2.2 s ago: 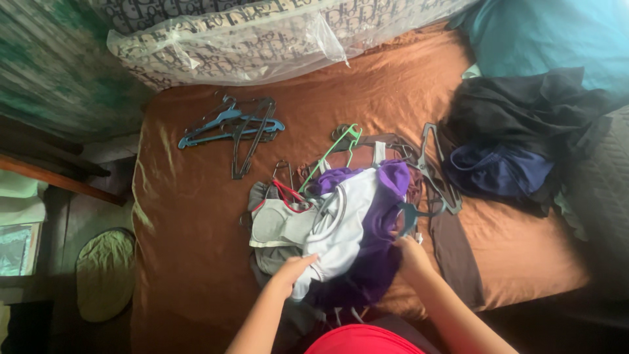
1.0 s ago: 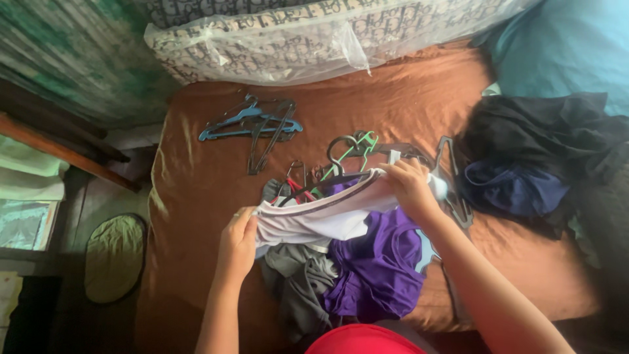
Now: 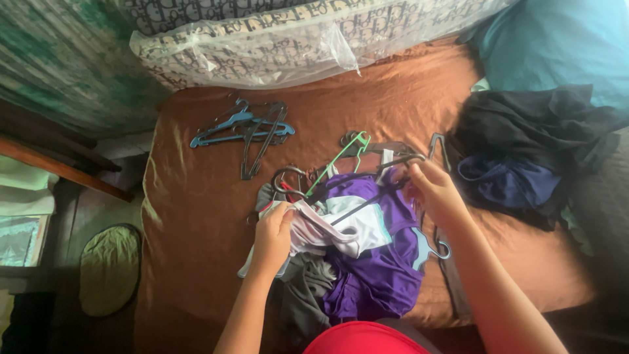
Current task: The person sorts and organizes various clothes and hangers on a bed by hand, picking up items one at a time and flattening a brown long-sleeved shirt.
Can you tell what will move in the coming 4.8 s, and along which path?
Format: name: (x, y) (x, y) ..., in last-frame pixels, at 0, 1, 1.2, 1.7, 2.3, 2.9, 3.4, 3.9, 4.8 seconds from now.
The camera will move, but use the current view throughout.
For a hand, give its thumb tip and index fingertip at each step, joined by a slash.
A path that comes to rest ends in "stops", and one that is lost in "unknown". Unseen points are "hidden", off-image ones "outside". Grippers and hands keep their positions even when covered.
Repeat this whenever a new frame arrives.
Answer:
white top with gray trim: (329, 226) (329, 230) (330, 231) (321, 235) (322, 238) (336, 228) (453, 136) (484, 147) (484, 147)
black hanger: (354, 197) (329, 215) (312, 200) (324, 214) (261, 114) stops
purple shirt: (375, 261) (375, 261) (375, 261) (375, 261) (375, 261) (375, 261) (375, 261) (375, 261) (313, 171)
blue plastic hanger: (423, 249) (423, 249) (423, 249) (423, 249) (423, 249) (423, 249) (423, 249) (423, 249) (348, 172)
left hand: (291, 209)/(293, 209) (316, 217)/(322, 220) (318, 223)/(314, 216) (297, 233)/(282, 214) (294, 263)/(285, 255) (329, 252)/(337, 249) (309, 269)/(308, 270) (306, 278)/(297, 286) (301, 197)/(275, 165)
right hand: (413, 168)/(403, 163) (388, 204)/(378, 205) (387, 178)/(358, 183) (363, 189)/(355, 197) (350, 195)/(344, 195) (350, 256)/(357, 220) (501, 119)/(502, 112) (403, 250)/(419, 233) (379, 195)/(377, 184)

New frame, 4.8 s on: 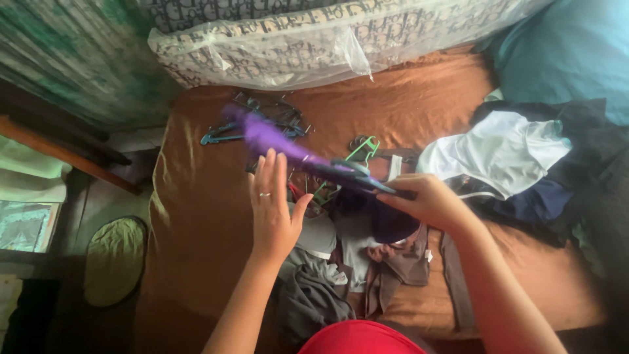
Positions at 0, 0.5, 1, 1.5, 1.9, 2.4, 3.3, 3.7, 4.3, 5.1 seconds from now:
purple shirt: (319, 172) (339, 221) (274, 180) (294, 207) (295, 214) (308, 217) (312, 237) (307, 238) (311, 228) (322, 224)
blue plastic hanger: (354, 175) (333, 181) (158, 165) (277, 168) (299, 175) (298, 181) (330, 180) (329, 193) (291, 200) (271, 116)
left hand: (307, 197)/(281, 165) (282, 206)/(277, 200) (172, 220)/(174, 216) (236, 207)/(232, 202) (250, 212)/(246, 206) (248, 215)/(244, 210) (260, 221)/(259, 222) (240, 231)/(242, 239) (281, 229)/(281, 234) (279, 217)/(293, 210)
right hand: (384, 199)/(383, 188) (406, 185)/(404, 175) (555, 152)/(547, 152) (365, 160)/(366, 136) (392, 170)/(386, 159) (402, 178)/(387, 169) (436, 169)/(425, 171) (414, 206)/(413, 212) (365, 236)/(342, 226) (324, 244)/(317, 220)

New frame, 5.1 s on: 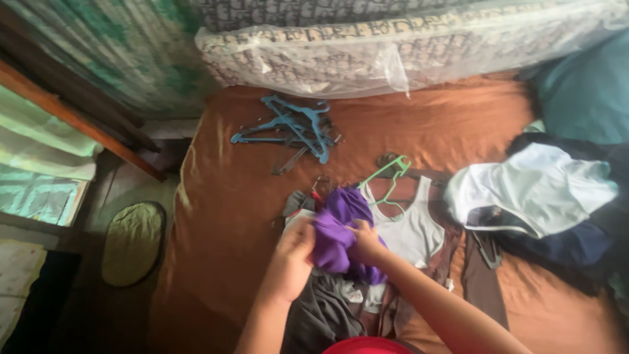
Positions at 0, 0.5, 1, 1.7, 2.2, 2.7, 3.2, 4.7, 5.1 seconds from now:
purple shirt: (346, 236) (507, 178) (545, 194) stops
dark gray pants: (324, 313) (324, 313) (324, 313) (369, 233) (397, 256) (388, 262) (341, 251) (330, 257) (331, 258)
gray hanger: hidden hidden hidden hidden hidden hidden (365, 198) (418, 198) (409, 200)
left hand: (307, 226)/(322, 220) (289, 254)/(287, 246) (328, 288)/(328, 295) (377, 252)/(381, 260) (340, 250)/(344, 253) (359, 231)/(360, 229) (311, 220)/(319, 218) (279, 230)/(299, 225) (277, 218)/(285, 214)
right hand: (342, 254)/(337, 229) (536, 155)/(532, 150) (409, 272)/(403, 263) (382, 263)/(375, 241) (421, 251)/(413, 246) (376, 270)/(374, 250) (389, 245)/(382, 237) (468, 198)/(441, 192) (469, 198)/(453, 203)

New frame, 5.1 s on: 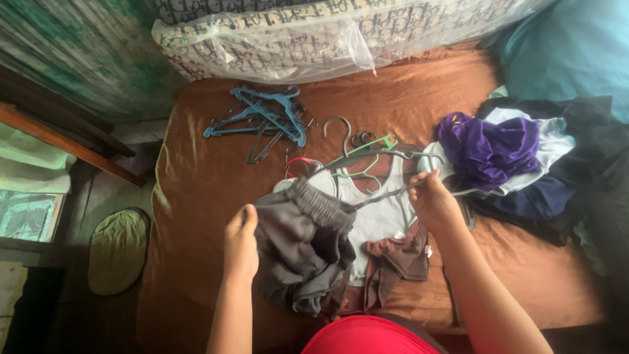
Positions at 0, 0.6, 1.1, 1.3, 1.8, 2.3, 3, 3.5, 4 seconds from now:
dark gray pants: (305, 241) (288, 257) (295, 259) (303, 263) (310, 268) (310, 270) (422, 174) (518, 119) (472, 163)
gray hanger: (366, 172) (421, 149) (420, 149) (386, 164) (303, 119) stops
left hand: (248, 207)/(258, 203) (196, 222)/(213, 220) (239, 215)/(250, 213) (269, 217)/(279, 220) (280, 233)/(289, 240) (289, 227)/(300, 229) (305, 230)/(302, 222) (306, 237)/(308, 232) (303, 233)/(300, 222)
right hand: (438, 171)/(423, 178) (491, 198)/(476, 193) (486, 197)/(473, 194) (466, 198)/(456, 197) (389, 152)/(382, 150) (331, 250)/(319, 218) (505, 125)/(487, 121) outside/(623, 23) (431, 204)/(426, 196)

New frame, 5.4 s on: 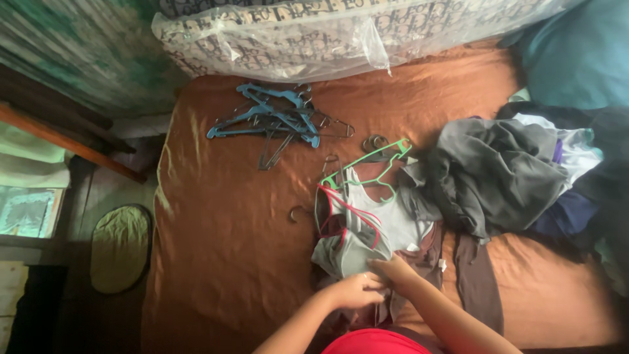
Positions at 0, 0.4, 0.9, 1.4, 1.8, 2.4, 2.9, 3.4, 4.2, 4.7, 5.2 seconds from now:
gray bra top with red straps: (349, 246) (366, 244) (365, 249) (339, 243) (353, 264) (348, 269) (356, 262) (341, 268) (330, 271) (329, 267) (330, 264)
black hanger: (319, 214) (329, 218) (330, 238) (356, 205) (364, 206) (364, 222) (354, 223) (364, 222) (374, 222) (384, 221) (309, 150)
left hand: (379, 297)/(383, 288) (315, 248)/(319, 248) (329, 240)/(341, 244) (349, 228)/(349, 228) (343, 240)/(343, 230) (325, 245)/(327, 240) (313, 247)/(321, 249) (316, 253)/(320, 231) (285, 248)/(290, 232) (283, 254)/(289, 241) (289, 256)/(296, 248)
right hand: (373, 261)/(369, 255) (384, 251)/(377, 249) (389, 257)/(380, 251) (396, 229)/(395, 214) (378, 222)/(373, 225) (412, 201)/(406, 204) (417, 217)/(412, 207) (439, 191)/(424, 195) (474, 191)/(457, 199) (465, 205)/(448, 209) (378, 180)/(367, 178)

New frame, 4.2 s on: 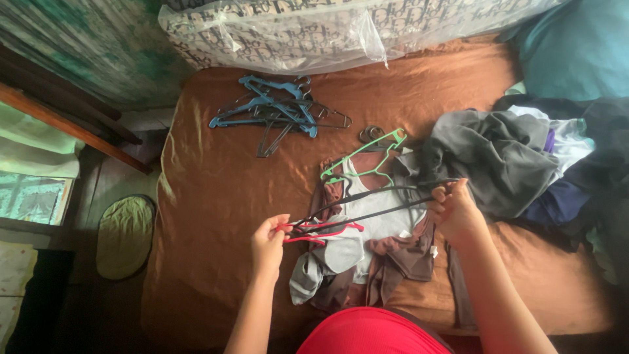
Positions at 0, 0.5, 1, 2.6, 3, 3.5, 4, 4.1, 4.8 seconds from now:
gray bra top with red straps: (326, 256) (326, 253) (327, 251) (478, 145) stops
black hanger: (369, 206) (380, 208) (307, 138) (294, 132) stops
light gray tank top: (377, 211) (377, 211) (377, 211) (377, 211) (377, 211) (295, 205) (301, 226) (314, 231) (339, 253)
brown long-sleeved shirt: (396, 256) (396, 256) (396, 256) (396, 256) (396, 256) (349, 234) (349, 228) (362, 234) (350, 228)
left hand: (283, 232)/(287, 217) (280, 238)/(287, 227) (286, 241)/(294, 233) (282, 230)/(290, 229) (272, 241)/(280, 241) (277, 230)/(306, 235) (301, 239)/(309, 235) (317, 246)/(323, 240) (304, 248)/(309, 248)
right hand: (467, 178)/(451, 186) (460, 193)/(444, 197) (375, 168)/(365, 166) (427, 207)/(424, 212) (384, 256)/(389, 238) (323, 272)/(320, 269) (359, 248)/(350, 245) (377, 230)/(368, 234) (377, 218)/(377, 216)

